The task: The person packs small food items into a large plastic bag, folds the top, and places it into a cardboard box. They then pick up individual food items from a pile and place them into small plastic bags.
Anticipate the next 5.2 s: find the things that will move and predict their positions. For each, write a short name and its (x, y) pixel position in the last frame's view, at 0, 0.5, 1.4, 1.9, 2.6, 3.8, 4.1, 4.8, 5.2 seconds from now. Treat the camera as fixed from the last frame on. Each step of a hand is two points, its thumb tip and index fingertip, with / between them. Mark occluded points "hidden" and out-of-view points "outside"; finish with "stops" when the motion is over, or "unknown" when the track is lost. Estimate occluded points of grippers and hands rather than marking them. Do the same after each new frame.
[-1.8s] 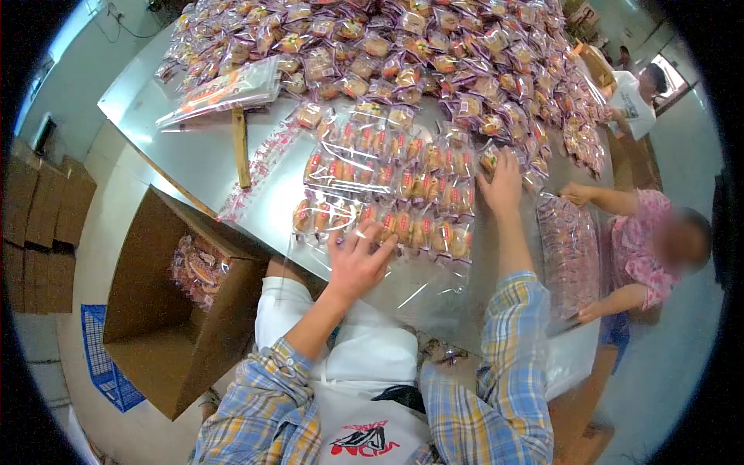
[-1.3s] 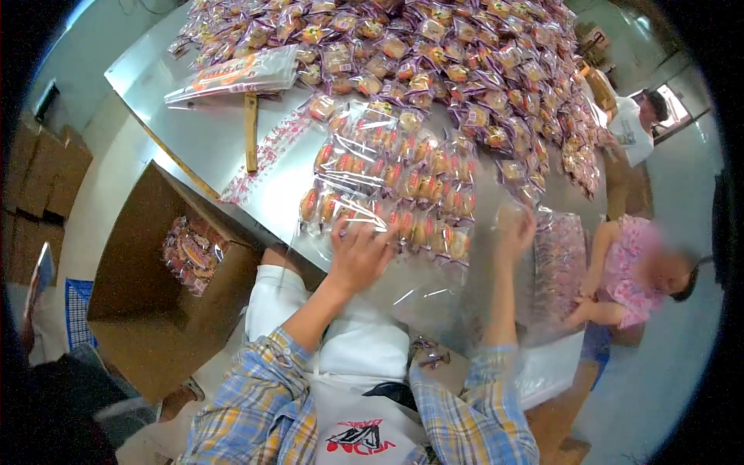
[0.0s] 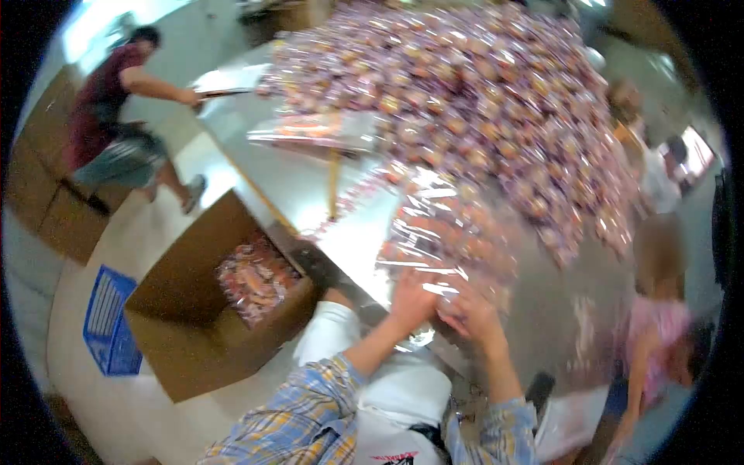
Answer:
small cake in purple-edged wrapper: (453, 308) (456, 292) (454, 273) (459, 265) hidden hidden hidden hidden hidden
left hand: (437, 295)/(445, 279) (437, 280)/(445, 263) (441, 274)/(445, 256) (435, 269)/(437, 255) (447, 290)/(459, 263) (452, 287)/(461, 262) (419, 327)/(429, 316) (367, 307)/(367, 294) (360, 306)/(360, 293)
right hand: (444, 317)/(451, 299) (454, 307)/(456, 294) (452, 288)/(461, 269) (449, 279)/(457, 262) (459, 292)/(470, 265) (463, 284)/(482, 267) (465, 291)/(489, 269) (408, 287)/(422, 256) (426, 276)/(420, 253)

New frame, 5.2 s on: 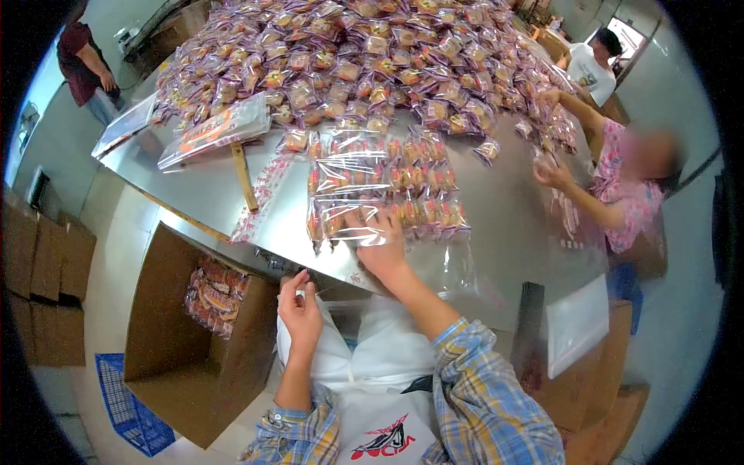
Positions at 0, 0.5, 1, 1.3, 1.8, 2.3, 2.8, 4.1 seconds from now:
left hand: (308, 285)/(304, 273) (366, 298)/(368, 273) (352, 239)/(349, 212) (346, 237)/(343, 213) (345, 235)/(340, 208) (356, 237)/(354, 215) (352, 239)/(351, 216) (366, 239)/(365, 214)
right hand: (360, 230)/(345, 210) (350, 241)/(348, 214) (357, 238)/(357, 219) (357, 235)/(352, 210) (362, 234)/(356, 206) (379, 236)/(382, 208) (373, 232)/(365, 202) (383, 233)/(380, 206)

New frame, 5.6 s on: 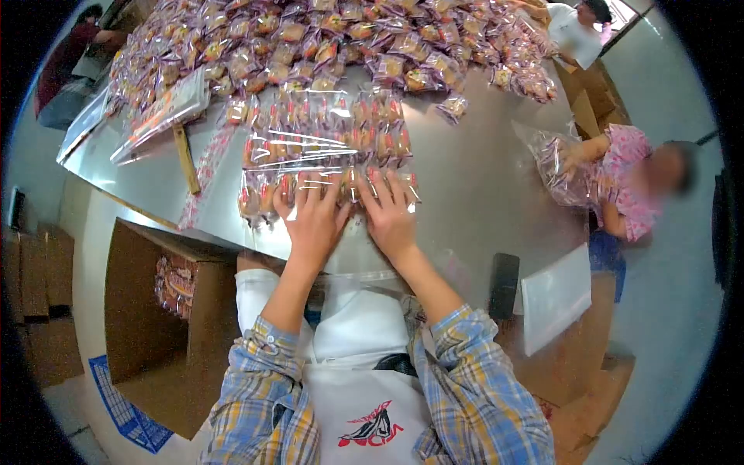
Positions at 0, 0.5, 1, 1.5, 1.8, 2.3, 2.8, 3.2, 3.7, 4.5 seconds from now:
left hand: (347, 203)/(338, 176) (313, 219)/(307, 195) (305, 231)/(305, 220) (263, 260)/(257, 248) (256, 269)/(253, 255) (256, 271)/(251, 256) (284, 288)/(279, 273) (307, 243)/(302, 219) (324, 217)/(321, 199) (326, 218)/(326, 204)
right hand: (371, 205)/(362, 182) (366, 206)/(362, 183) (368, 206)/(361, 180) (294, 254)/(284, 226) (258, 229)/(253, 206) (260, 221)/(254, 202) (307, 223)/(303, 197) (308, 225)/(306, 199) (335, 224)/(331, 198) (343, 220)/(337, 204)

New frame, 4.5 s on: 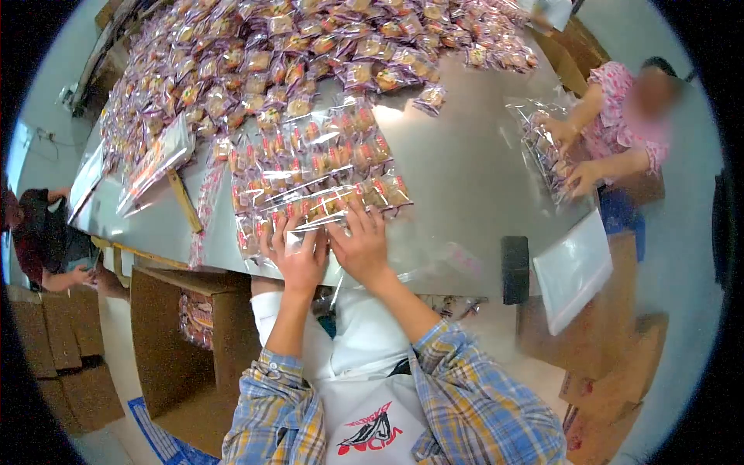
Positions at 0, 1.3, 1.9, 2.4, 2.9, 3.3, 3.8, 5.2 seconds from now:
small cake in purple-edged wrapper: hidden hidden hidden hidden hidden (366, 48) (410, 141) (417, 153)
left hand: (320, 234)/(317, 221) (319, 248)/(318, 230) (322, 254)/(323, 241) (323, 255)/(321, 240) (320, 251)/(324, 227) (322, 253)/(322, 231) (319, 247)/(319, 225) (334, 259)/(317, 258)
right hand: (335, 234)/(326, 220) (379, 88)/(412, 57) (328, 50)/(365, 4) (342, 74)/(361, 35) (350, 77)/(365, 46) (371, 63)/(379, 39) (413, 151)/(422, 125) (388, 297)/(389, 290)

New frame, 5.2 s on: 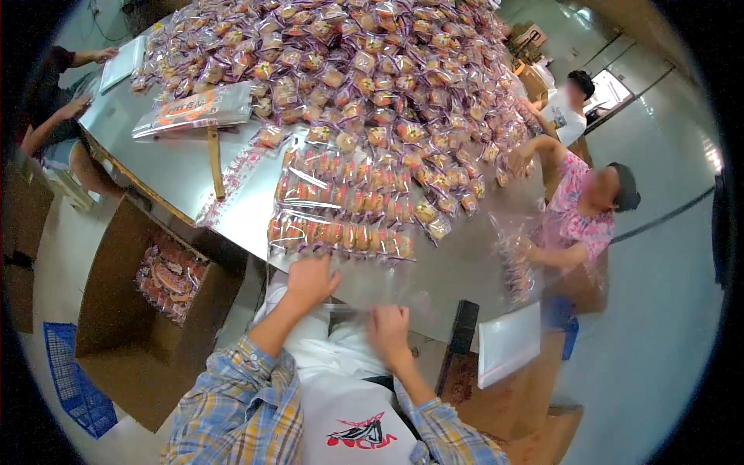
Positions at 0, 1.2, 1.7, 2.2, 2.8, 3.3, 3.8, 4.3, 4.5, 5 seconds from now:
large clear plastic bag of wrapped cakes: (344, 207) (345, 212) (349, 212) (349, 216) stops
left hand: (339, 272)/(322, 267) (312, 269)/(310, 253) (311, 262)/(305, 239) (311, 266)/(303, 243) (313, 266)/(305, 246) (314, 267)/(308, 242) (323, 274)/(325, 251) (328, 273)/(336, 256) stops
right hand: (371, 316)/(373, 311) (369, 316)/(372, 315) (368, 314)/(373, 314) (449, 313)/(456, 299) (386, 340)/(381, 320) (380, 317)/(378, 304) (361, 309)/(374, 285) (360, 317)/(359, 310) (362, 321)/(361, 317) (380, 324)/(385, 322)

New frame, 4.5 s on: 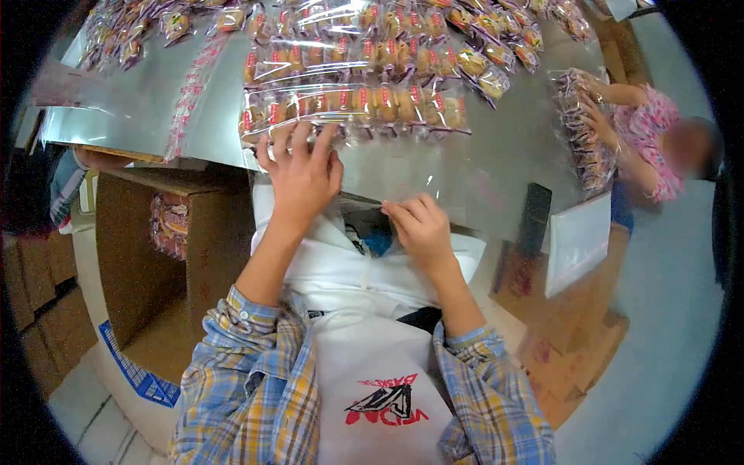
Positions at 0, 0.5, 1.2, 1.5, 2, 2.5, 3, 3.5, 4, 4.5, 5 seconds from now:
large clear plastic bag of wrapped cakes: (351, 70) (351, 69) (353, 71) (356, 72) (353, 70) (355, 79) (358, 85) (362, 78) (369, 103) (368, 104) (375, 108)
left hand: (331, 154)/(334, 126) (335, 155)/(330, 130) (332, 168)/(330, 131) (300, 215)/(304, 186) (270, 227)/(272, 215) (262, 251)/(269, 242) (267, 246)/(272, 241) (229, 214)/(232, 203) (229, 201)/(225, 178) (257, 262)/(246, 240) (323, 281)/(354, 253)
right hand: (391, 213)/(389, 207) (417, 214)/(424, 211) (493, 308)/(496, 306) (473, 340)/(470, 344) (483, 246)/(493, 234) (466, 230)/(461, 221) (468, 236)/(468, 231) (481, 217)/(483, 209) (509, 202)/(513, 201) (490, 240)/(495, 237) (479, 255)/(474, 248)

